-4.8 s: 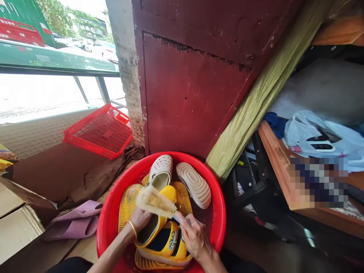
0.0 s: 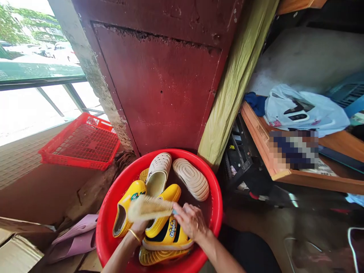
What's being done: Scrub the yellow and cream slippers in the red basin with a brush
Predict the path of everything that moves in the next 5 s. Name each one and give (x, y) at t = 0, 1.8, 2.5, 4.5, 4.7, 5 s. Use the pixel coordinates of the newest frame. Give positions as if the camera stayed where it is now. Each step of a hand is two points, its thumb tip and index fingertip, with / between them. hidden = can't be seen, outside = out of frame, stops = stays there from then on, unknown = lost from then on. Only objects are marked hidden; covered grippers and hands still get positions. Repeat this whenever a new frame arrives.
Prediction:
scrub brush with blue handle: (155, 208) (163, 197) (174, 186) (183, 177) (175, 187) (180, 186)
yellow dinosaur slipper: (163, 209) (173, 199) (163, 207) (160, 204) (141, 190) (137, 188)
left hand: (159, 208)/(162, 207) (168, 215)/(165, 203) (154, 221)/(155, 202) (154, 201)/(161, 202) (149, 197)/(138, 190) (141, 197)/(123, 193)
right hand: (179, 213)/(174, 202) (180, 211)/(177, 201) (186, 202)/(183, 194) (187, 199)/(188, 188) (184, 215)/(186, 202) (192, 210)/(188, 202)

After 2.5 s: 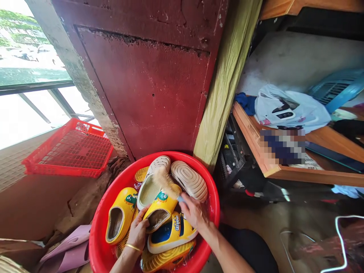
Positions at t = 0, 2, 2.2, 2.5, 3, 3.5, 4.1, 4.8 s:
scrub brush with blue handle: (170, 187) (179, 178) (172, 189) (177, 187) (170, 181) (156, 194) (177, 180) (169, 191)
yellow dinosaur slipper: (160, 209) (156, 208) (134, 195) (131, 192) (141, 200) stops
yellow slipper with blue insole: (172, 234) (172, 234) (172, 234) (172, 234) (161, 219) (158, 195) (166, 209) (161, 211)
left hand: (151, 224)/(152, 205) (150, 204)/(158, 205) (144, 201)/(134, 194) (137, 200)/(118, 198) (158, 206)/(161, 202) (164, 211)/(152, 194) (162, 216)/(159, 224) (157, 208)/(164, 208)
right hand: (183, 203)/(180, 195) (184, 200)/(185, 189) (182, 215)/(184, 202) (189, 210)/(186, 202) (180, 205)/(177, 193) (180, 204)/(174, 194) (186, 199)/(181, 189) (181, 211)/(177, 199)

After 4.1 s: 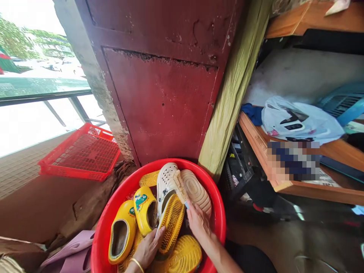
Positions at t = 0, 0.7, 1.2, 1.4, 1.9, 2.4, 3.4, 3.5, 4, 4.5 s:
scrub brush with blue handle: (181, 190) (173, 201) (161, 217) (174, 201) (177, 197) (166, 211) (191, 194) (189, 195) (187, 192) (172, 187)
yellow slipper with blue insole: (171, 221) (165, 223) (171, 212) (168, 220) (163, 230) (163, 242) (158, 209) stops
yellow slipper with teal insole: (182, 256) (182, 256) (182, 256) (182, 256) (182, 256) (182, 256) (193, 252) (193, 252) (179, 222) (167, 224)
left hand: (165, 228)/(162, 236) (160, 218)/(168, 219) (149, 210)/(165, 210) (161, 214)/(164, 211) (158, 233)/(158, 222) (161, 254)/(158, 238) outside/(186, 238) outside/(185, 237) (177, 236)/(175, 212) (169, 224)/(167, 213)
right hand: (190, 211)/(185, 200) (185, 223)/(180, 210) (178, 240)/(173, 225) (186, 220)/(182, 209) (188, 217)/(185, 205) (188, 233)/(182, 215) (203, 217)/(199, 208) (202, 217)/(198, 209) (198, 212)/(195, 204) (187, 212)/(184, 199)

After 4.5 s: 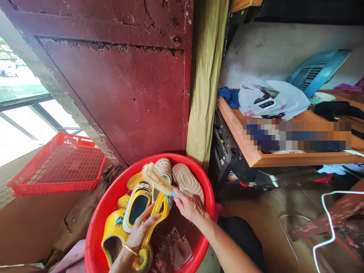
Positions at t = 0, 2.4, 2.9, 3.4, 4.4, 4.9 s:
scrub brush with blue handle: (159, 181) (165, 190) (143, 212) (172, 191) (160, 188) (160, 187)
yellow slipper with teal insole: (156, 216) (142, 206) hidden hidden (156, 214) (159, 211)
left hand: (159, 215)/(158, 205) (137, 201)/(141, 198) unknown
right hand: (177, 201)/(173, 190) (177, 212)/(171, 201) (172, 220)/(162, 211) (187, 206)/(181, 196) (175, 210)/(169, 197) (180, 206)/(174, 194)

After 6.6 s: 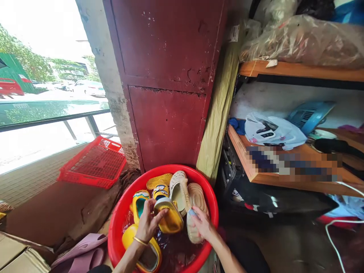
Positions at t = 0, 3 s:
scrub brush with blue handle: (187, 199) (167, 203)
yellow slipper with blue insole: (168, 215) (166, 223)
left hand: (165, 210)/(159, 206) (164, 236)/(165, 225)
right hand: (189, 215)/(190, 208) (179, 225)/(171, 212)

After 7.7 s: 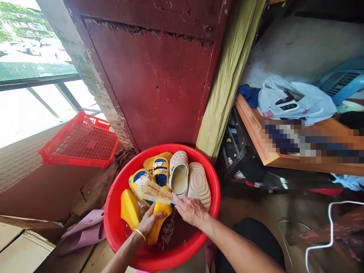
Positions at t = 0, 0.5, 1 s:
scrub brush with blue handle: (158, 194) (169, 184) (164, 191)
yellow dinosaur slipper: (160, 220) (161, 215) (167, 214)
right hand: (178, 207)/(174, 193) (181, 198)/(179, 192) (175, 209)/(173, 207)

